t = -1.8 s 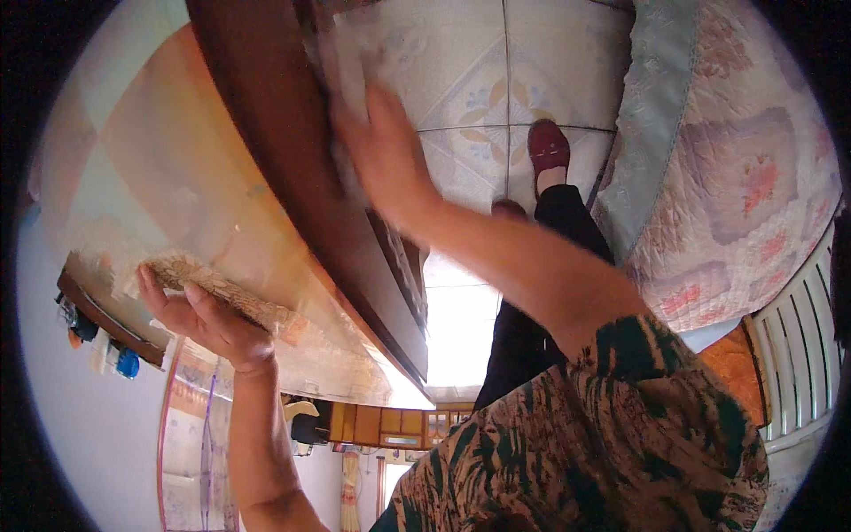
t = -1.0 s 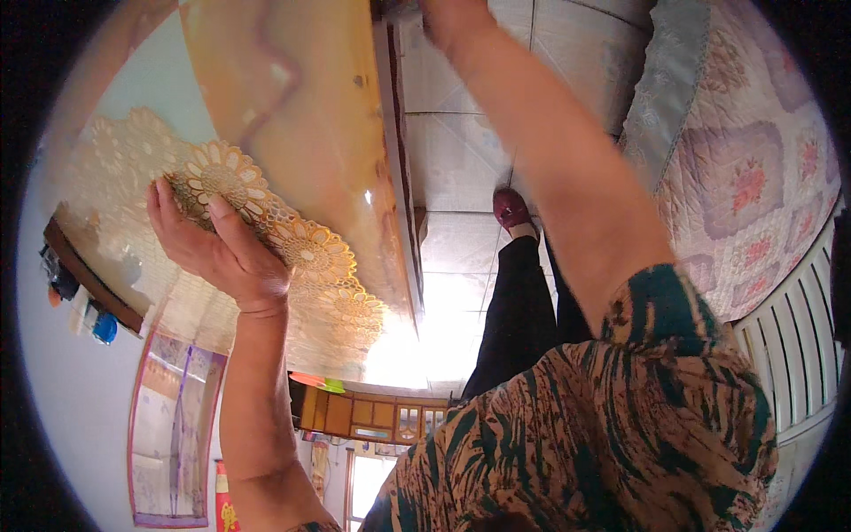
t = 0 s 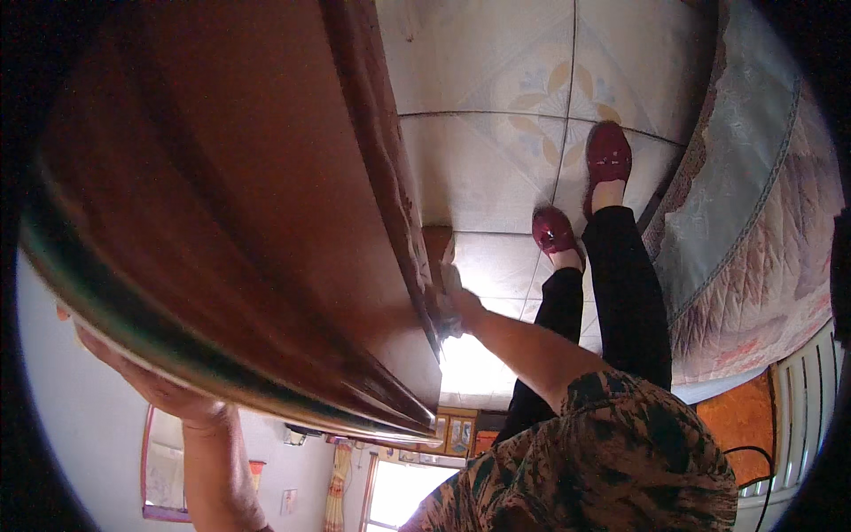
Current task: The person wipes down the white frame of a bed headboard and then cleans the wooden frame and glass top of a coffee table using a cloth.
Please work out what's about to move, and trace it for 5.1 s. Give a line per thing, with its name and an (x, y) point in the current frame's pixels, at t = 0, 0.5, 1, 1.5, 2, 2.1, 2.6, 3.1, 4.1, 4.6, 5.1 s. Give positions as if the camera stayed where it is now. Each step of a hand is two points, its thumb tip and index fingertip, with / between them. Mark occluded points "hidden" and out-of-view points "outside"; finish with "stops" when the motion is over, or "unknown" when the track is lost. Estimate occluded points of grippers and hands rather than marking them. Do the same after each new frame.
pale gray cleaning cloth: (445, 303) (380, 5) hidden outside outside outside outside outside hidden (100, 79) hidden
left hand: (191, 343)/(89, 308) (126, 302)/(85, 275) (127, 295)/(84, 264) (149, 303)/(105, 271) (169, 355)/(126, 310) (167, 365)/(123, 322) unknown
right hand: (449, 265)/(427, 285) (380, 41)/(390, 27) unknown

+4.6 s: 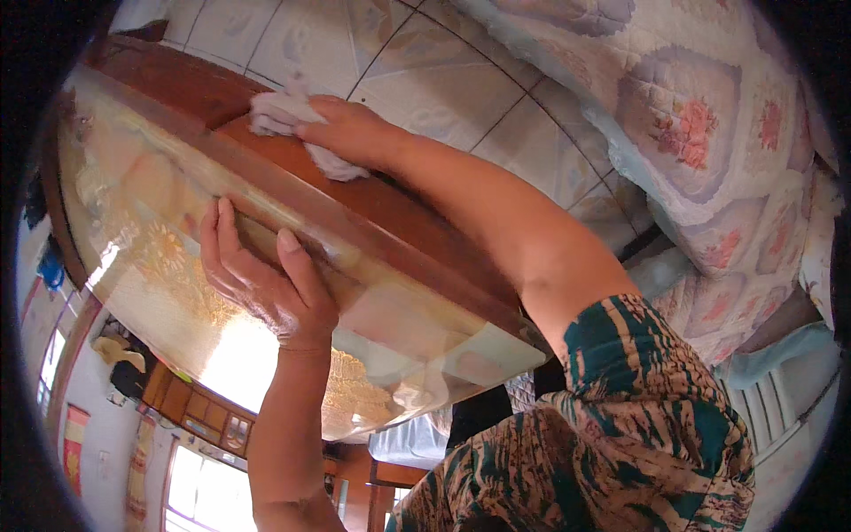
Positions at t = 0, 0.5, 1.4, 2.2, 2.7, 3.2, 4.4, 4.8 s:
pale gray cleaning cloth: (293, 122) (436, 245) (390, 177) (432, 184) hidden hidden (127, 223) (91, 220)
left hand: (282, 232)/(227, 197) (283, 232)/(223, 204) (305, 229)/(238, 201) (322, 240)/(273, 216) (346, 242)/(295, 210) (356, 305)/(323, 276) (162, 427)/(147, 425) (220, 512)/(204, 490)
right hand: (305, 139)/(306, 123) (469, 288)/(444, 247) (388, 199)/(395, 162) (418, 173)/(422, 194) (276, 79)/(284, 98) (207, 104)/(215, 127) (95, 226)/(118, 227) (69, 226)/(90, 214)

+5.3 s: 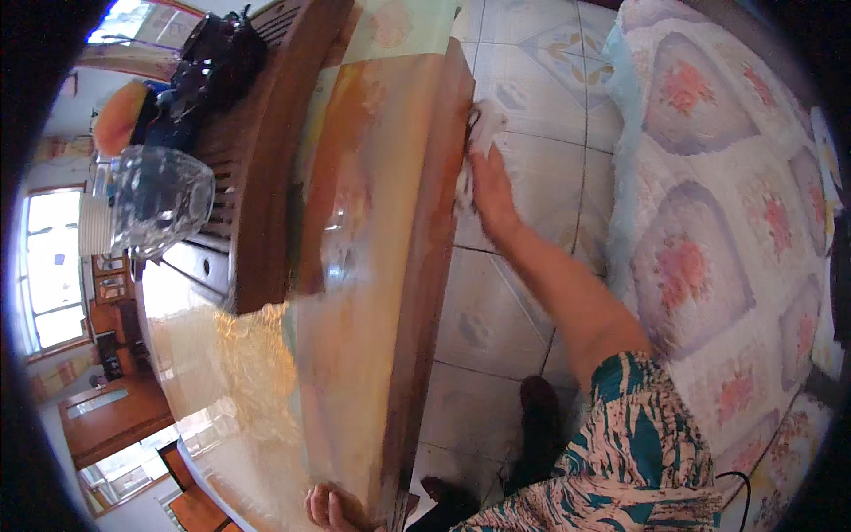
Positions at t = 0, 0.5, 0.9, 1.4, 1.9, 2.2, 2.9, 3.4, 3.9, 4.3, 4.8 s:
pale gray cleaning cloth: (479, 140) (488, 167) (490, 153) (475, 32) (483, 109) (442, 301) (479, 338) (467, 416) (458, 443) (482, 340) (464, 378)
left hand: (384, 524)/(330, 492) outside/(321, 530) outside outside/(330, 513) outside/(336, 507) (390, 525)/(337, 497) (431, 466)/(383, 439) (439, 454)/(392, 425) (440, 457)/(392, 428) (434, 440)/(389, 414) (367, 504)/(357, 493)
right hand: (474, 147)/(472, 140) (486, 162)/(485, 161) (493, 165)/(486, 151) (474, 41)/(475, 41) (468, 149)/(481, 125) (432, 340)/(462, 281) (476, 343)/(463, 335) (454, 398)/(440, 394) (445, 434)/(429, 427) (472, 320)/(460, 314) (453, 364)/(446, 368)

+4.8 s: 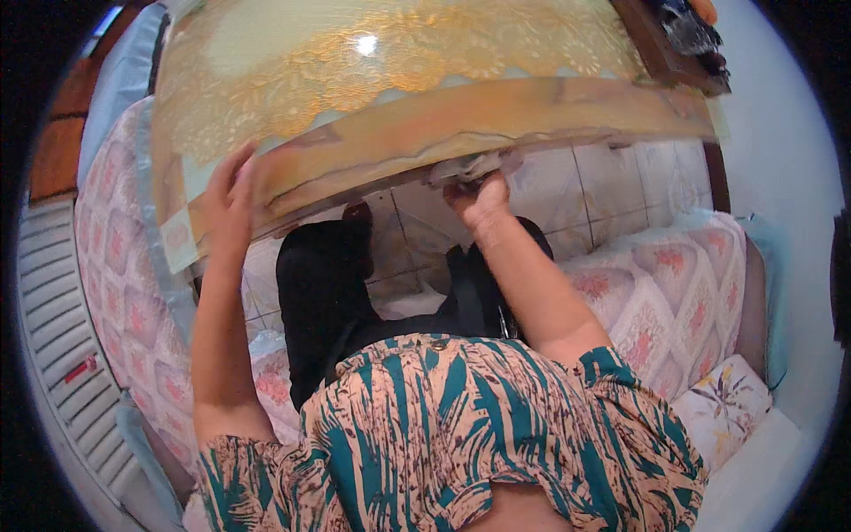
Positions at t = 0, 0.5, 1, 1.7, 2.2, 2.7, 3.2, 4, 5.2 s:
pale gray cleaning cloth: (472, 169) (488, 151) (484, 150) (617, 61) (555, 74) (363, 121) (630, 92) (306, 145) (332, 135)
left hand: (259, 165)/(260, 146) (293, 290)/(287, 277) (314, 259)/(311, 244) (315, 260)/(312, 246) (324, 279)/(320, 267) (325, 279)/(323, 267) (299, 291)/(285, 279) (282, 185)/(235, 180) (387, 159)/(366, 110)
right hand: (488, 149)/(469, 148) (507, 130)/(490, 127) (489, 136)/(477, 136) (610, 83)/(621, 65) (546, 106)/(546, 73) (384, 151)/(362, 116) (612, 93)/(623, 75) (531, 71)/(541, 44) (561, 83)/(578, 54)

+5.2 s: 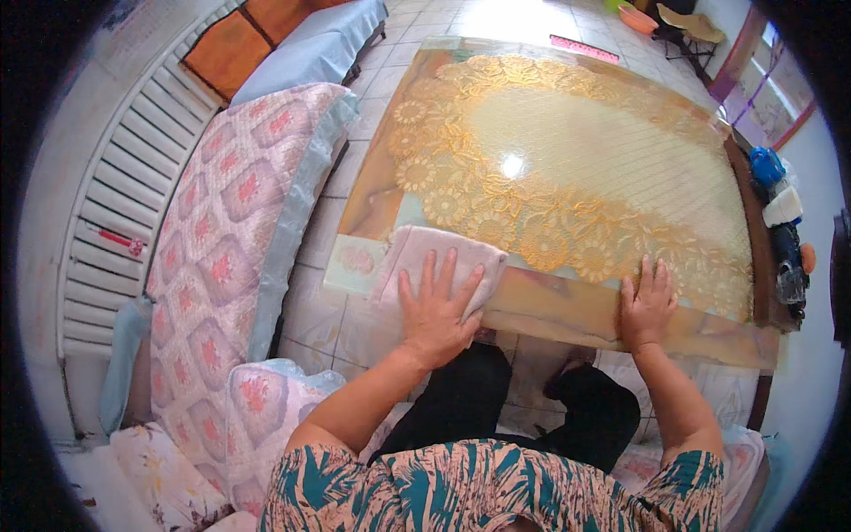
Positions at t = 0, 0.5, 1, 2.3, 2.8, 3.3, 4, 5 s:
pale gray cleaning cloth: (439, 269) (396, 190) (504, 166) (451, 126) (535, 206) (372, 224) (562, 273) (662, 284)
left hand: (471, 307)/(472, 261) (438, 199)/(435, 174) (542, 194)/(535, 156) (479, 133)/(469, 111) (566, 234)/(571, 203) (410, 233)/(398, 199) (586, 316)/(601, 273) (670, 296)/(675, 270)
right hand: (628, 282)/(649, 258) (621, 285)/(643, 260) (625, 292)/(645, 266) (615, 291)/(640, 263) (618, 284)/(640, 261) (624, 282)/(644, 260) (642, 294)/(648, 278) (683, 327)/(693, 317)

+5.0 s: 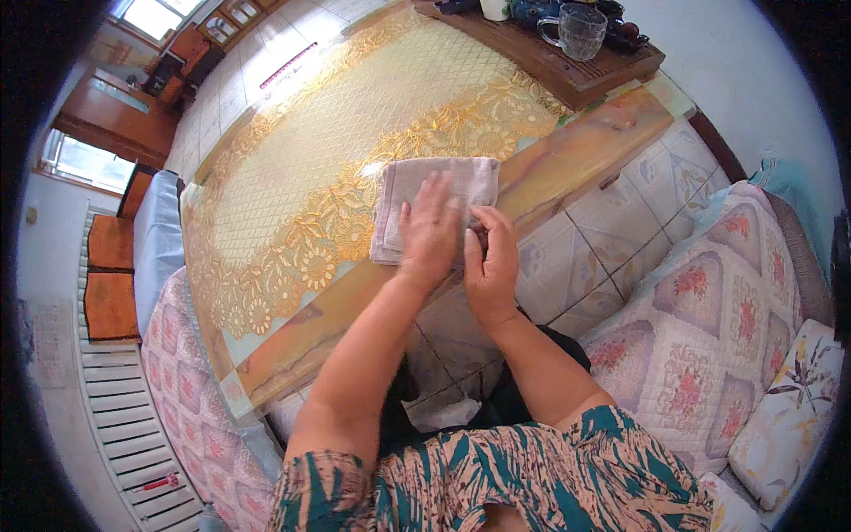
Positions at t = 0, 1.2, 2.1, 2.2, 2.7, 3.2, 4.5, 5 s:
pale gray cleaning cloth: (433, 206) (453, 198) (457, 197) (518, 158) (399, 284) (462, 135) (336, 87) (509, 89)
left hand: (452, 208)/(442, 177) (354, 242)/(323, 227) (353, 243)/(321, 226) (355, 242)/(323, 225) (350, 243)/(319, 228) (354, 247)/(322, 231) (350, 275)/(345, 267) (349, 265)/(345, 260)
right hand: (475, 232)/(479, 210) (444, 238)/(454, 181) (480, 236)/(464, 196) (535, 193)/(527, 153) (446, 295)/(415, 256) (455, 175)/(466, 137) (350, 97)/(357, 76) (510, 113)/(519, 87)

